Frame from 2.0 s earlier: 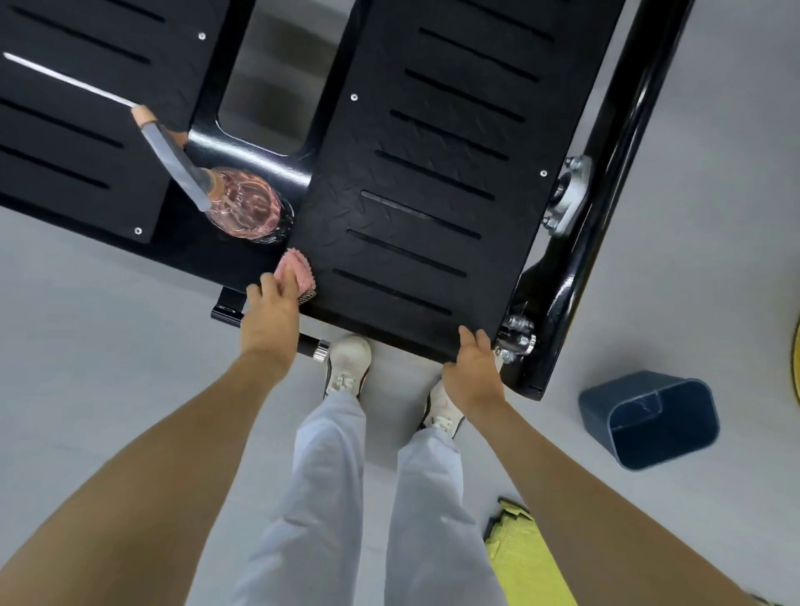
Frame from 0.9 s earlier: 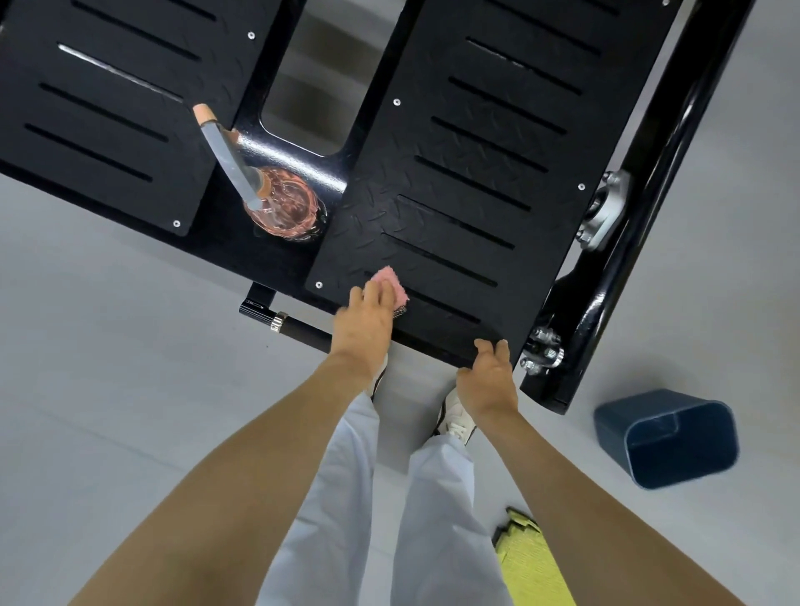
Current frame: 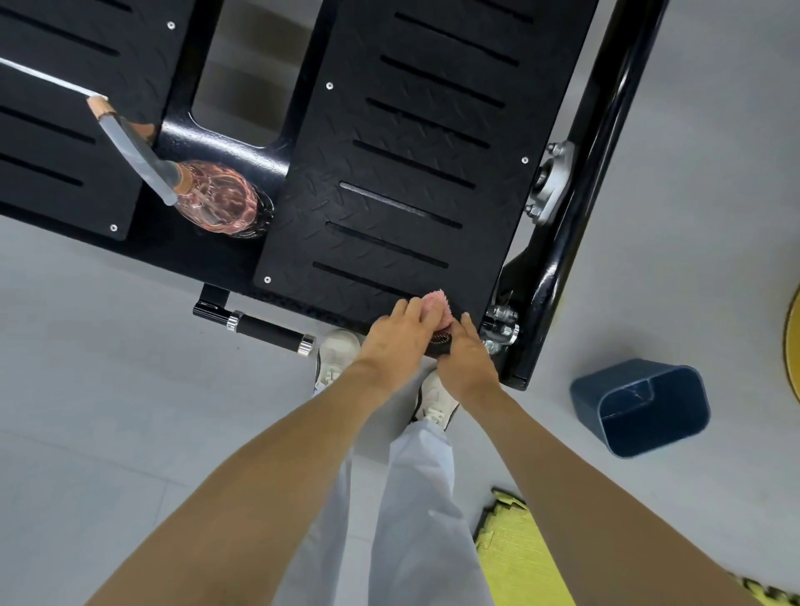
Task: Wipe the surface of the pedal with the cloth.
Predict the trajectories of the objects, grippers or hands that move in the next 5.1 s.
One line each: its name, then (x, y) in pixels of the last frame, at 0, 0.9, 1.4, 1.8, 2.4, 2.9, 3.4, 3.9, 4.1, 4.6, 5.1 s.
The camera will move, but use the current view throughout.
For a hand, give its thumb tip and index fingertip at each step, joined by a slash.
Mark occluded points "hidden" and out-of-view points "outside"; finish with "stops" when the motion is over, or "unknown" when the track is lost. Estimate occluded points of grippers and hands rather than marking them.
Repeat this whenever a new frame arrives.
pink cloth: (436, 311) (313, 272) (429, 309) (454, 271) (336, 232) (447, 268) (333, 232) (343, 183) (389, 199) (435, 222) (354, 187)
left hand: (413, 339)/(434, 297) (286, 303)/(307, 257) (418, 339)/(427, 300) (433, 286)/(449, 257) (301, 249)/(328, 209) (425, 288)/(442, 248) (302, 249)/(331, 208) (317, 206)/(327, 169) (364, 220)/(372, 180) (404, 231)/(440, 196) (326, 201)/(342, 172)
right hand: (452, 356)/(445, 312) (435, 353)/(439, 323) (446, 349)/(445, 321) (459, 320)/(456, 294) (450, 310)/(455, 278) (462, 302)/(455, 298) (456, 302)/(453, 302) (459, 276)/(479, 233) (468, 279)/(477, 233) (475, 280)/(477, 231) (485, 271)/(481, 231)

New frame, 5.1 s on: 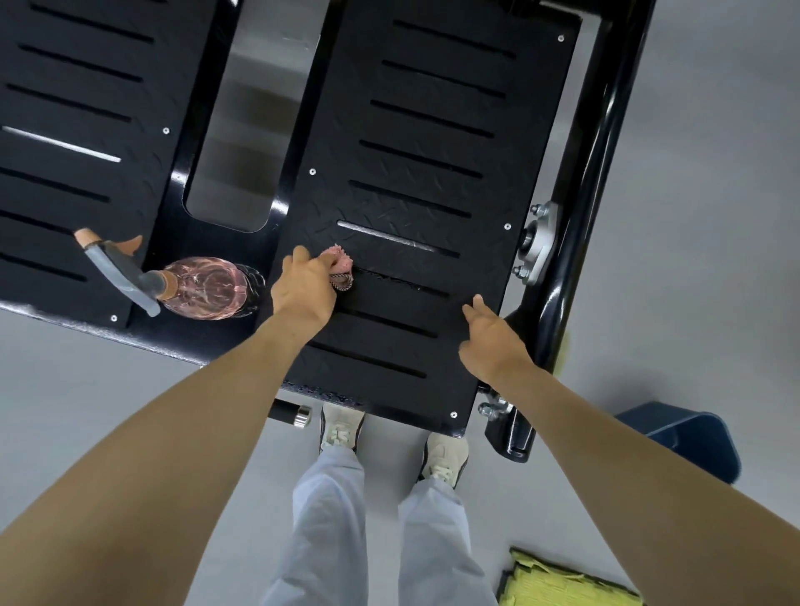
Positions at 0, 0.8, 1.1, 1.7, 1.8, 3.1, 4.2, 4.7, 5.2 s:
pink cloth: (339, 266) (457, 258) (416, 249) (358, 173) (358, 184) (456, 212) (356, 149) (436, 159) (429, 157)
left hand: (311, 283)/(327, 251) (438, 281)/(447, 237) (387, 265)/(416, 224) (335, 206)/(343, 162) (340, 212)/(343, 163) (438, 234)/(445, 192) (327, 166)/(348, 146) (419, 181)/(430, 149) (404, 173)/(428, 146)
right hand: (473, 342)/(468, 299) (488, 319)/(474, 262) (490, 322)/(475, 263) (495, 318)/(474, 261) (496, 318)/(476, 261) (482, 267)/(506, 217) (458, 208)/(518, 147) (469, 233)/(516, 147) (472, 235)/(517, 146)

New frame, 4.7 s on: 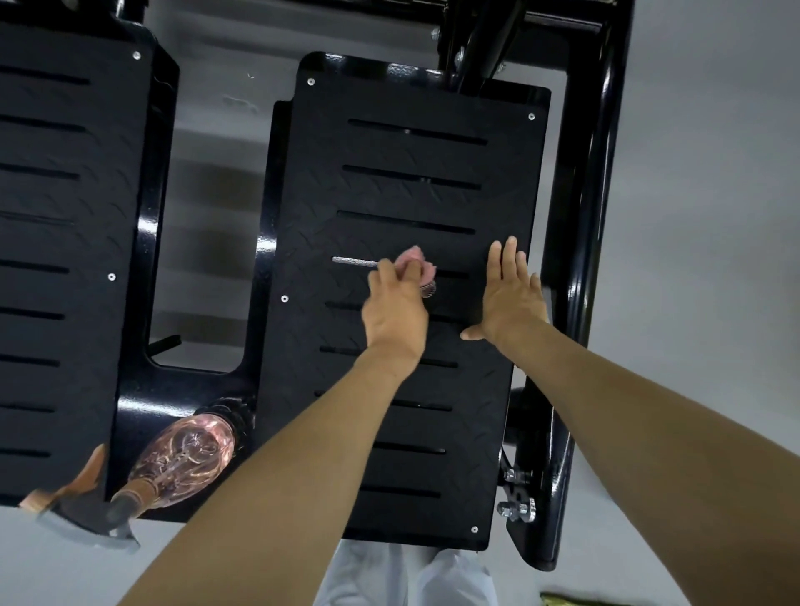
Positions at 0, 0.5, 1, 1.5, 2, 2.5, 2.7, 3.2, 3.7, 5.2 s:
pink cloth: (418, 269) (409, 268) (345, 197) (475, 230) (379, 219) (342, 163) (384, 172) (473, 187) (345, 169) (482, 102)
left hand: (403, 297)/(409, 257) (385, 290)/(407, 254) (322, 230)/(333, 189) (459, 248)/(468, 214) (344, 240)/(373, 202) (317, 192)/(332, 152) (363, 195)/(373, 149) (442, 210)/(470, 169) (315, 187)/(337, 153) (447, 134)/(469, 91)
right hand: (463, 337)/(500, 241) (466, 337)/(501, 241) (468, 335)/(489, 232) (474, 334)/(504, 239) (478, 324)/(499, 236) (478, 325)/(496, 235) (481, 320)/(495, 234) (473, 323)/(495, 235) (472, 327)/(496, 234) (482, 311)/(498, 234)

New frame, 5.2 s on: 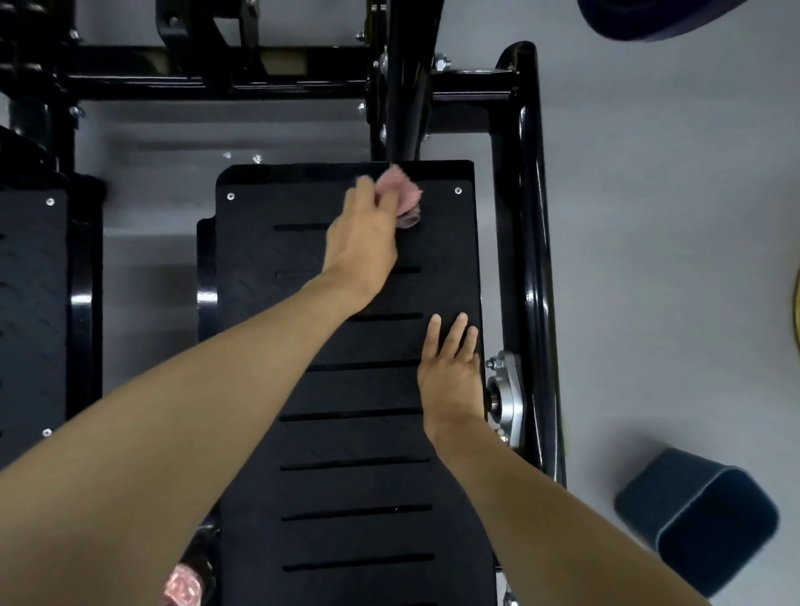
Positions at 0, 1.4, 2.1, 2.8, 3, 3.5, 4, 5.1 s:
pink cloth: (400, 194) (253, 177) (214, 249) (213, 288) (215, 353) (214, 459) (217, 542) outside
left hand: (371, 230)/(386, 185) (226, 230)/(231, 180) (213, 295)/(192, 252) (206, 338)/(197, 286) (215, 400)/(203, 357) (239, 506)/(208, 466) (241, 590)/(203, 543) outside
right hand: (446, 394)/(446, 315) (441, 400)/(444, 317) (442, 399)/(444, 316) (431, 419)/(437, 314) (428, 423)/(439, 316) (388, 508)/(368, 450) (303, 552)/(272, 499) outside/(333, 603)

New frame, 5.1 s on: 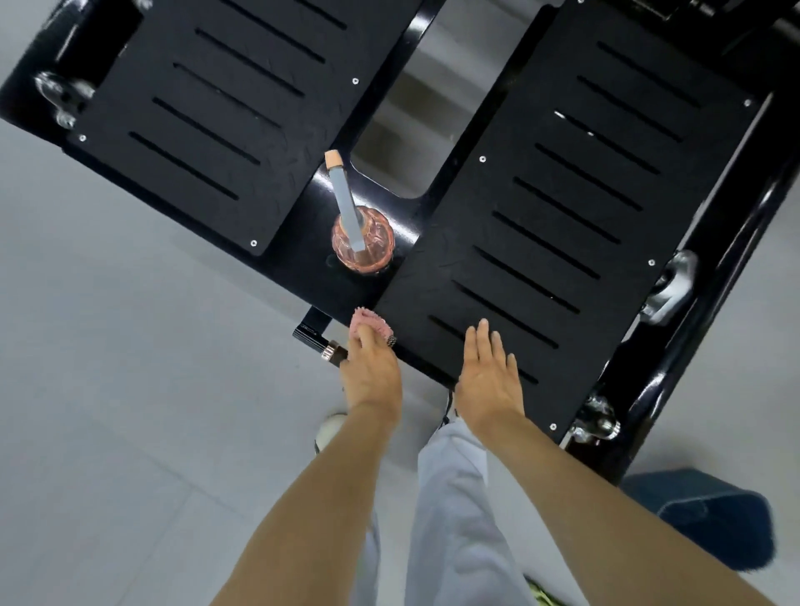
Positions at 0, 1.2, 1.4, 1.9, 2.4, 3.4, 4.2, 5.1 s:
pink cloth: (371, 326) (562, 457) (576, 466) (563, 449) (613, 356) (614, 377) (675, 260) (775, 94)
left hand: (375, 374)/(363, 328) (541, 483)/(560, 440) (550, 468)/(576, 445) (533, 424)/(549, 429) (611, 341)/(615, 350) (604, 358)/(608, 365) (661, 236)/(684, 252) (731, 99)/(772, 70)
right hand: (468, 377)/(479, 322) (603, 493)/(620, 440) (628, 506)/(647, 453) (625, 467)/(645, 418) (644, 374)/(679, 341) (692, 349)/(726, 324) (738, 268)/(745, 266) (742, 270)/(739, 264)

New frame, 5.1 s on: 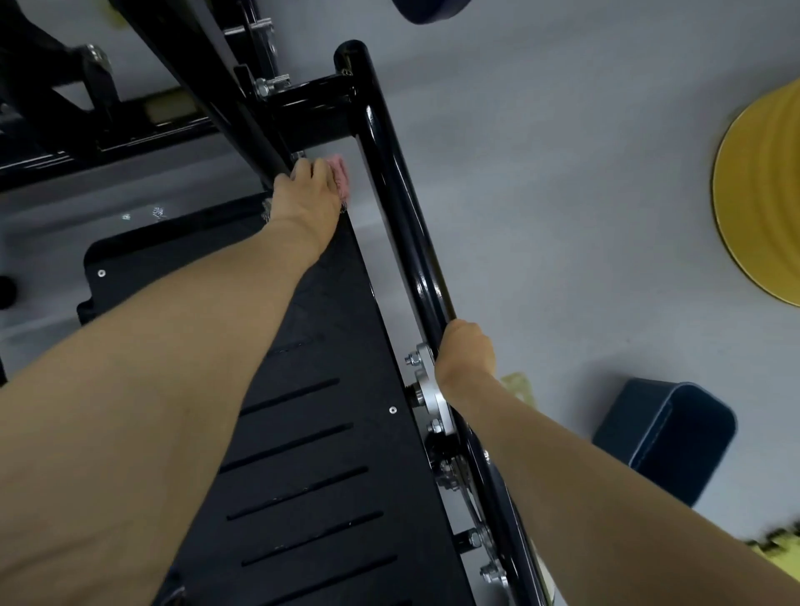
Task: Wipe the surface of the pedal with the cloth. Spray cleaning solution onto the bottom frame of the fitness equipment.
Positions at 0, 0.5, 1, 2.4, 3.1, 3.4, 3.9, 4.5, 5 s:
pink cloth: (336, 180) (356, 342) (398, 457) outside outside outside outside (542, 333) (540, 282)
pink spray bottle with grey trigger head: outside outside outside outside (235, 586) (281, 542) (366, 468) (425, 310) (375, 234)
left hand: (310, 217)/(313, 166) (378, 383)/(396, 344) (416, 505)/(432, 449) outside outside outside (383, 508)/(310, 394) (462, 228)/(449, 208) (384, 162)/(384, 149)
right hand: (458, 356)/(456, 337) (451, 352)/(460, 333) (494, 460)/(488, 408) outside outside (290, 589)/outside (371, 500)/(336, 586) (482, 275)/(479, 310) (499, 233)/(500, 261)

